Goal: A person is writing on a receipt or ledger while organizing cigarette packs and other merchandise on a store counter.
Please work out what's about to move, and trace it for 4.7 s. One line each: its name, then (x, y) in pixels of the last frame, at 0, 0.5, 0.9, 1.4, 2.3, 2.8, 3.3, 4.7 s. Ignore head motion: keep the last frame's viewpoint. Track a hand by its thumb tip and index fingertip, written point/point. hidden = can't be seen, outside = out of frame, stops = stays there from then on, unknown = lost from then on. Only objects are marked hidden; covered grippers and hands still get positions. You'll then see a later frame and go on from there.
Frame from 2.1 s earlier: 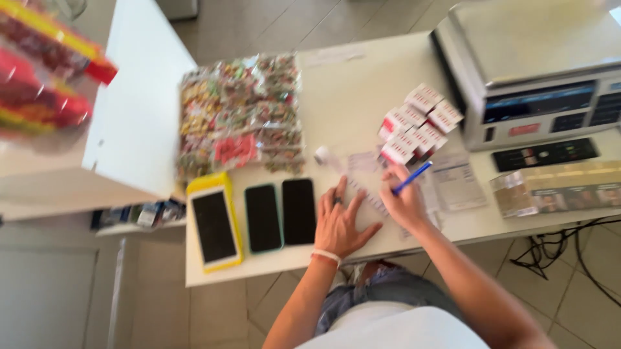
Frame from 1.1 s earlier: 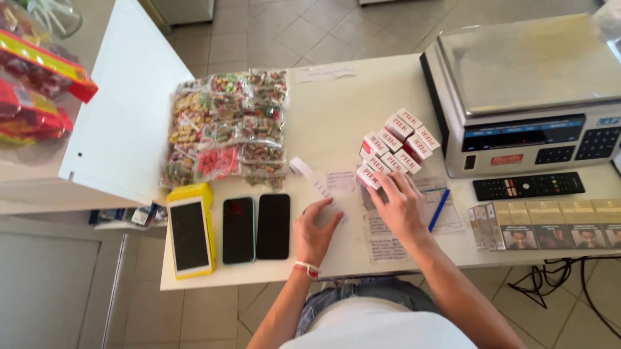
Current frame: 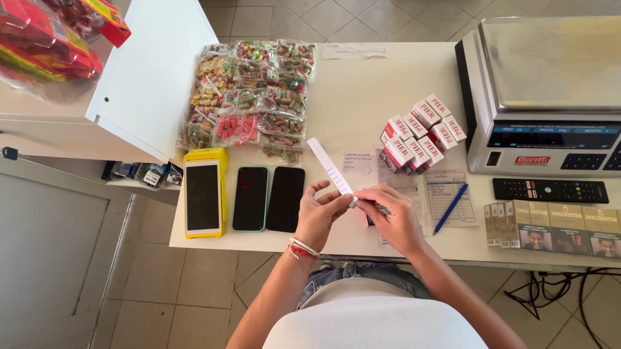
roll of white price labels: (328, 167) (325, 170) (331, 166) (329, 167) (333, 170) (314, 165) (314, 166) (325, 165)
red and white Pier cigarette pack: (371, 216) (371, 216) (371, 216) (375, 203) (374, 201) (341, 108) stops
red and white Pier cigarette pack: (398, 152) (398, 152) (398, 152) (398, 152) (398, 152) (398, 152) (396, 150) (358, 186)
left hand: (352, 196)/(330, 182) (353, 197)/(333, 186) (353, 198)/(336, 189) (354, 200)/(330, 185) (356, 214)/(336, 192) (337, 207)/(324, 204) (339, 204)/(320, 203) (348, 200)/(329, 197)
right hand: (355, 200)/(354, 197) (357, 199)/(357, 197) (359, 200)/(359, 203) (380, 195)/(380, 201) (372, 206)/(389, 183) (333, 121)/(348, 95) (393, 142)/(402, 135) (353, 205)/(349, 201)

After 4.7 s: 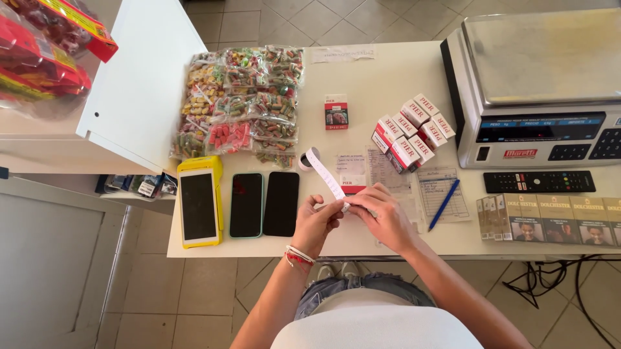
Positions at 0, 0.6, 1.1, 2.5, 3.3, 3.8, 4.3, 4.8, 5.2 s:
red and white Pier cigarette pack: (353, 186) (353, 186) (353, 186) (343, 146) (337, 112) stops
red and white Pier cigarette pack: (405, 153) (405, 153) (405, 153) (405, 153) (402, 151) (390, 170) (358, 197) (351, 196) (351, 196)
left hand: (342, 202)/(324, 200) (340, 200)/(321, 201) (328, 196)/(308, 200) (323, 205)/(315, 208) (328, 208)/(319, 208) (329, 207)/(319, 207) (334, 201)/(316, 199) (334, 196)/(316, 194) (333, 196)/(314, 197)
right hand: (347, 207)/(343, 203) (341, 205)/(342, 199) (355, 193)/(357, 197) (331, 145)/(351, 131) (407, 157)/(417, 145) (399, 167)/(401, 160) (344, 194)/(346, 185) (339, 202)/(336, 197) (338, 200)/(338, 202)

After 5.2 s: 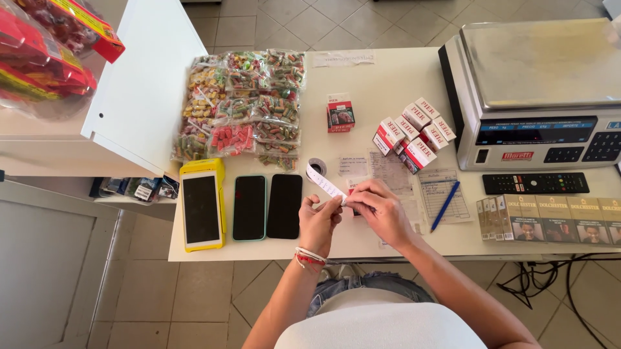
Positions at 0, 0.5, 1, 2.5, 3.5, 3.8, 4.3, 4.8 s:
red and white Pier cigarette pack: (357, 197) (362, 195) (364, 196) (344, 105) stops
red and white Pier cigarette pack: (388, 135) (388, 135) (388, 135) (382, 148) (365, 193) (365, 193) (364, 200) (364, 200)
left hand: (338, 198)/(319, 199) (346, 205)/(329, 204) (346, 206)/(330, 205) (338, 212)/(329, 217) (338, 206)/(321, 207) (338, 206)/(321, 208) (349, 208)/(330, 207) (349, 208)/(332, 207)
right hand: (345, 201)/(345, 203) (364, 195)/(367, 193) (366, 190)/(375, 185) (380, 152)/(374, 135) (346, 219)/(341, 207) (344, 215)/(344, 217) (364, 197)/(366, 197) (368, 197)/(379, 190)

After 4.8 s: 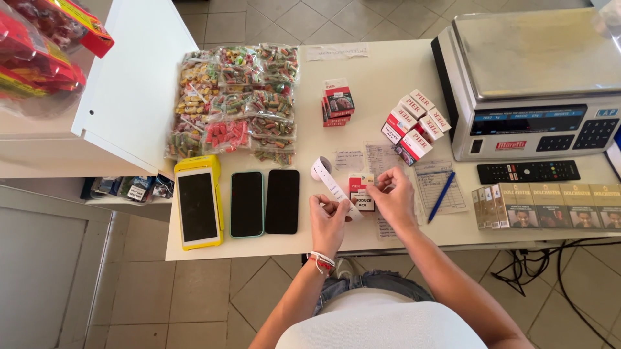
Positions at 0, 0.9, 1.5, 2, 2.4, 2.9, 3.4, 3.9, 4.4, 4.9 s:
red and white Pier cigarette pack: (362, 192) (367, 104) (372, 107) stops
red and white Pier cigarette pack: (399, 123) (396, 120) (395, 118) (368, 185) (371, 180) (371, 180) (368, 187) (367, 186) (372, 86) (373, 97)
right hand: (366, 188)/(377, 182) (360, 94)/(364, 90) (395, 126)/(392, 114) (366, 165)/(363, 161) (352, 199)/(346, 187) (354, 199)/(353, 199) (364, 184)/(368, 182) (361, 180)/(383, 164) (362, 95)/(375, 76) (424, 141)/(431, 131)

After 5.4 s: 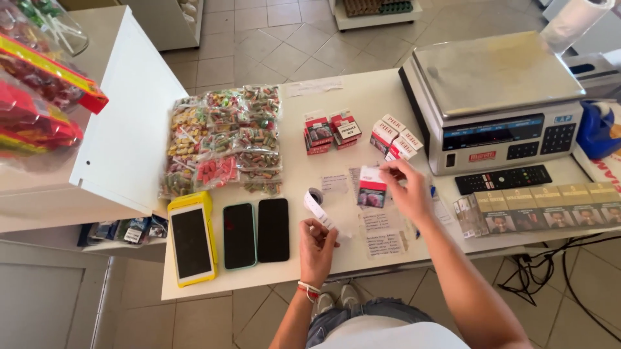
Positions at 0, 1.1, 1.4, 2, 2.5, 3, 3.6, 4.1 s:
red and white Pier cigarette pack: (373, 187) (351, 198) (351, 198) (351, 201) (352, 150) (345, 124) stops
red and white Pier cigarette pack: (383, 135) (383, 135) (383, 135) (383, 135) (383, 135) (383, 135) (365, 162) (354, 201)
right hand: (377, 177)/(377, 171) (339, 227)/(336, 224) (344, 219)/(345, 219) (350, 203)/(357, 196) (338, 153)/(360, 125) (358, 112)/(360, 106) (365, 153)/(360, 146) (339, 205)/(337, 199)

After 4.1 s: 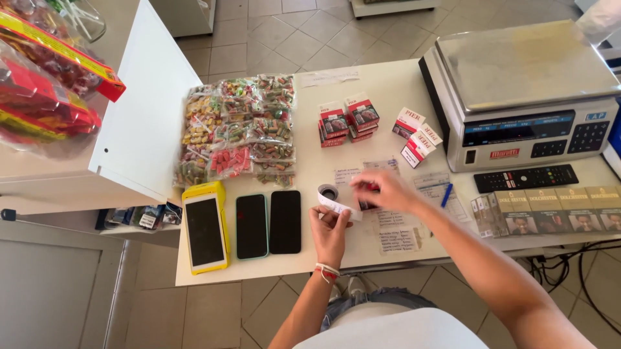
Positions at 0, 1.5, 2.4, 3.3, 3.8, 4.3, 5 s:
roll of white price labels: (329, 198) (334, 197) (335, 194) (334, 197) (338, 196) (337, 200) (345, 198)
red and white Pier cigarette pack: (368, 195) (365, 192) (366, 102) (371, 104) stops
red and white Pier cigarette pack: (408, 122) (408, 122) hidden (368, 192) stops
left hand: (345, 211)/(328, 212) (350, 213)/(333, 210) (351, 213)/(337, 215) (344, 208)/(326, 209) (345, 206)/(328, 207) (344, 210)/(325, 210) (358, 211)/(345, 207)
right hand: (353, 198)/(351, 192) (366, 192)/(375, 181) (363, 103)/(389, 79) (359, 178)/(356, 172) (349, 216)/(344, 205) (356, 212)/(360, 212) (376, 187)/(375, 181)

